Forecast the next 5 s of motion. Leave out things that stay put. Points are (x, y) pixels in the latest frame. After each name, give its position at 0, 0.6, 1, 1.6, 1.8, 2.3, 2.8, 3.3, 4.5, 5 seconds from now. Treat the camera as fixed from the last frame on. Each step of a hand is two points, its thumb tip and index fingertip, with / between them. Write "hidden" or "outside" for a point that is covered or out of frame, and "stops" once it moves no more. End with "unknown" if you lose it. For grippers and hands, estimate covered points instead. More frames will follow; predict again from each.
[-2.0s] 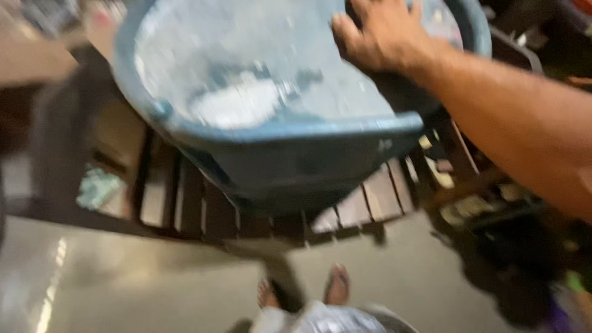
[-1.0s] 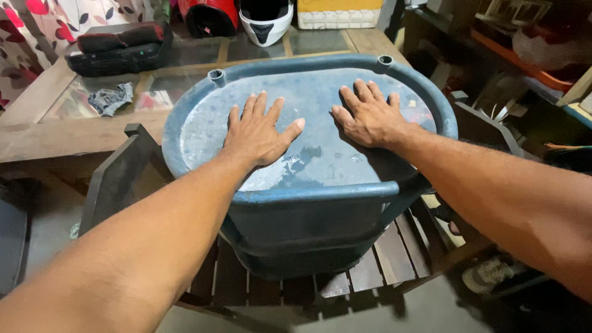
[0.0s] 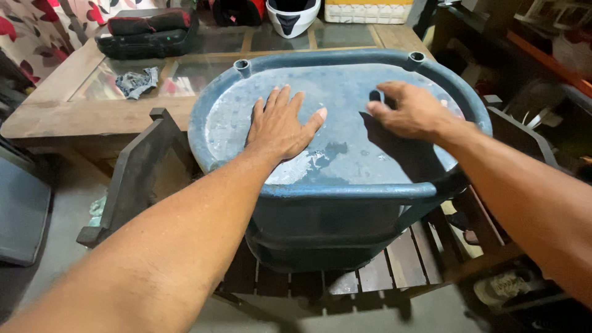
blue oval plastic tray with white stain: (338, 123) (338, 123) (338, 123) (339, 119) (356, 112) (341, 115) (345, 116) (338, 117) (352, 126) (348, 129)
left hand: (322, 115)/(299, 93) (433, 186)/(425, 152) (472, 218)/(466, 210) (435, 208)/(420, 208) (438, 198)/(425, 179) (427, 203)/(424, 203) (441, 215)/(442, 207) (446, 214)/(456, 187) (245, 198)/(234, 183) (248, 186)/(232, 181)
right hand: (371, 104)/(380, 84) (535, 134)/(510, 141) (504, 158)/(481, 160) (456, 156)/(464, 151) (470, 147)/(501, 118) (455, 148)/(491, 122) (462, 155)/(467, 156) (461, 153)/(455, 162) (264, 205)/(264, 159) (279, 221)/(258, 182)

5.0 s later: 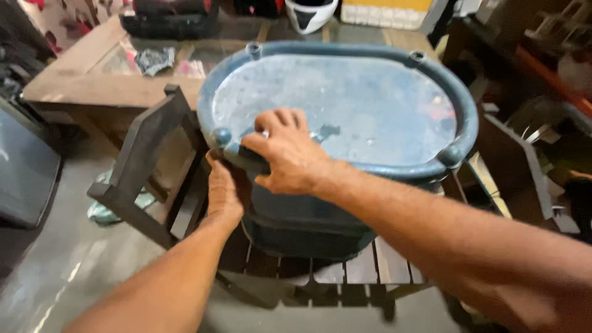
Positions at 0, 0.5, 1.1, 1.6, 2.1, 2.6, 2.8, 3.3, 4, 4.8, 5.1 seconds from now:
blue oval plastic tray with white stain: (338, 109) (322, 95) (318, 92) (316, 91) (316, 87) (316, 91) (319, 93) (324, 86) (324, 81) stops
left hand: (239, 154)/(226, 149) (226, 157)/(230, 145) (244, 167)/(250, 153) (242, 153)/(241, 136) (231, 157)/(228, 126) (215, 86)/(216, 107) (217, 90)/(224, 102) (218, 95)/(225, 107) (215, 81)/(218, 94) (237, 80)/(240, 98) (245, 87)/(241, 99)
right hand: (260, 180)/(244, 141) (250, 165)/(239, 131) (241, 155)/(216, 112) (235, 146)/(218, 103) (230, 157)/(225, 94) (445, 123)/(459, 139) (441, 126)/(444, 137) (439, 110)/(445, 118) (439, 112)/(442, 116) (438, 104)/(440, 110) (433, 102)/(437, 111)

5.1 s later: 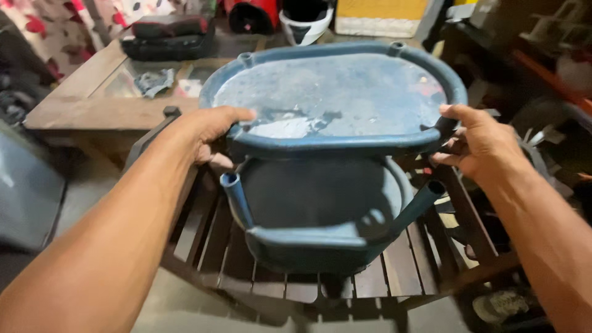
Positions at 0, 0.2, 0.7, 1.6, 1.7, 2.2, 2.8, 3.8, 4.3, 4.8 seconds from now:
blue oval plastic tray with white stain: (333, 97) (338, 97) (352, 75) (350, 82) (345, 86) (334, 95) (325, 95) (333, 113) (314, 104) (297, 103)
left hand: (255, 114)/(250, 125) (262, 117)/(257, 125) (244, 62)/(249, 90) (236, 76)/(245, 82) (236, 80)/(246, 87) (229, 89)/(241, 94) (233, 106)/(245, 110) (246, 97)/(256, 105) (259, 103)/(270, 111) (261, 101)/(273, 108)
right hand: (446, 109)/(451, 118) (452, 106)/(456, 112) (489, 89)/(492, 100) (485, 84)/(493, 92) (480, 89)/(487, 99) (466, 104)/(472, 113) (386, 119)/(391, 128) (365, 146)/(370, 149) (356, 130)/(361, 133) (340, 124)/(344, 126)

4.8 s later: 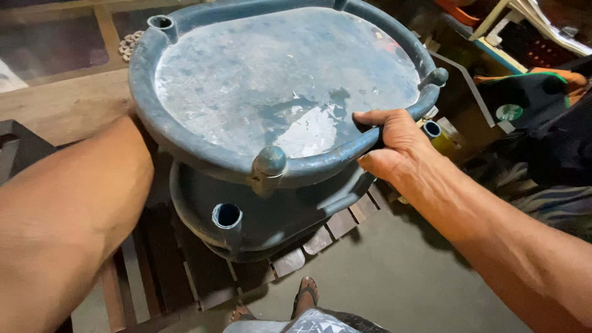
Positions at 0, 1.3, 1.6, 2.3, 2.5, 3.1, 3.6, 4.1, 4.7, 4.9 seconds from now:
blue oval plastic tray with white stain: (287, 83) (319, 66) (323, 36) outside outside outside outside (184, 9) (179, 17) (184, 22)
left hand: (198, 73)/(215, 81) (185, 66)/(203, 73) (114, 78)/(120, 107) (145, 6)/(151, 42) outside/(97, 14) outside outside (111, 17)/(111, 29) (86, 25)/(74, 43) (110, 26)/(84, 56)
right hand: (361, 112)/(361, 114) (377, 97)/(376, 99) (372, 72)/(368, 75) (310, 12)/(312, 18) (306, 12)/(309, 16) (326, 15)/(313, 51) (361, 150)/(351, 158) (374, 182)/(366, 187) (394, 215)/(386, 226) (396, 218)/(387, 227)

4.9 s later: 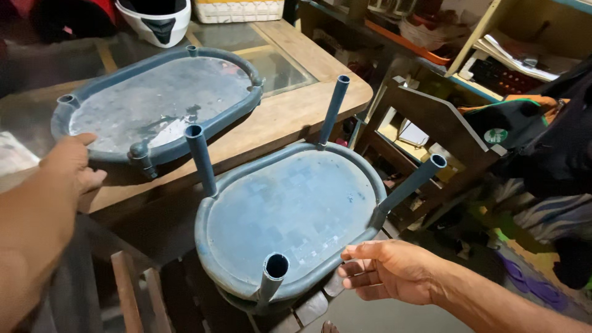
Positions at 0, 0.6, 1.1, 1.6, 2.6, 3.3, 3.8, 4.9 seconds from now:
blue plastic tube leg: (410, 186) (410, 186) (410, 186) (385, 200) (446, 194) (451, 190) (396, 187) (432, 165)
blue plastic tube leg: (270, 282) (270, 282) (270, 282) (270, 282) (271, 286) (263, 284) (252, 276) (254, 267)
left hand: (88, 123)/(71, 150) (151, 145)/(119, 164) (129, 138)/(106, 151) (94, 145)/(45, 162) (258, 219)/(261, 252) (248, 227)/(253, 251) (265, 224)/(266, 248) (249, 221)/(248, 234)
right hand: (351, 249)/(346, 259) (343, 221)/(338, 233) (362, 195)/(356, 204) (391, 155)/(388, 155) (383, 161)/(380, 163) (376, 167)/(379, 175) (367, 169)/(377, 172) (385, 165)/(395, 181)

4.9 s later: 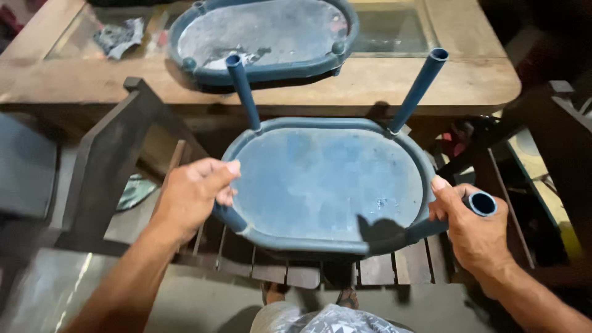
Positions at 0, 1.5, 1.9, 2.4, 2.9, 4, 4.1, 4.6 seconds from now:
blue plastic tube leg: (450, 217) (450, 193) (368, 218) (362, 217) (354, 223) (380, 220) (383, 215) (396, 205)
blue plastic tube leg: (222, 210) (224, 207) (223, 201) (224, 207) (229, 207) (222, 119) (232, 118) (263, 130)
left hand: (234, 168)/(235, 180) (224, 167)/(227, 173) (226, 172)/(230, 177) (233, 191)/(217, 210) (223, 167)/(220, 192) (179, 64)/(171, 49) (199, 67)/(201, 67) (260, 121)/(254, 125)
right hand: (435, 186)/(439, 213) (498, 128)/(490, 139) (380, 159)/(381, 188) (374, 163)/(369, 196) (364, 164)/(359, 198) (368, 166)/(369, 198) (370, 164)/(380, 194) (387, 156)/(408, 191)

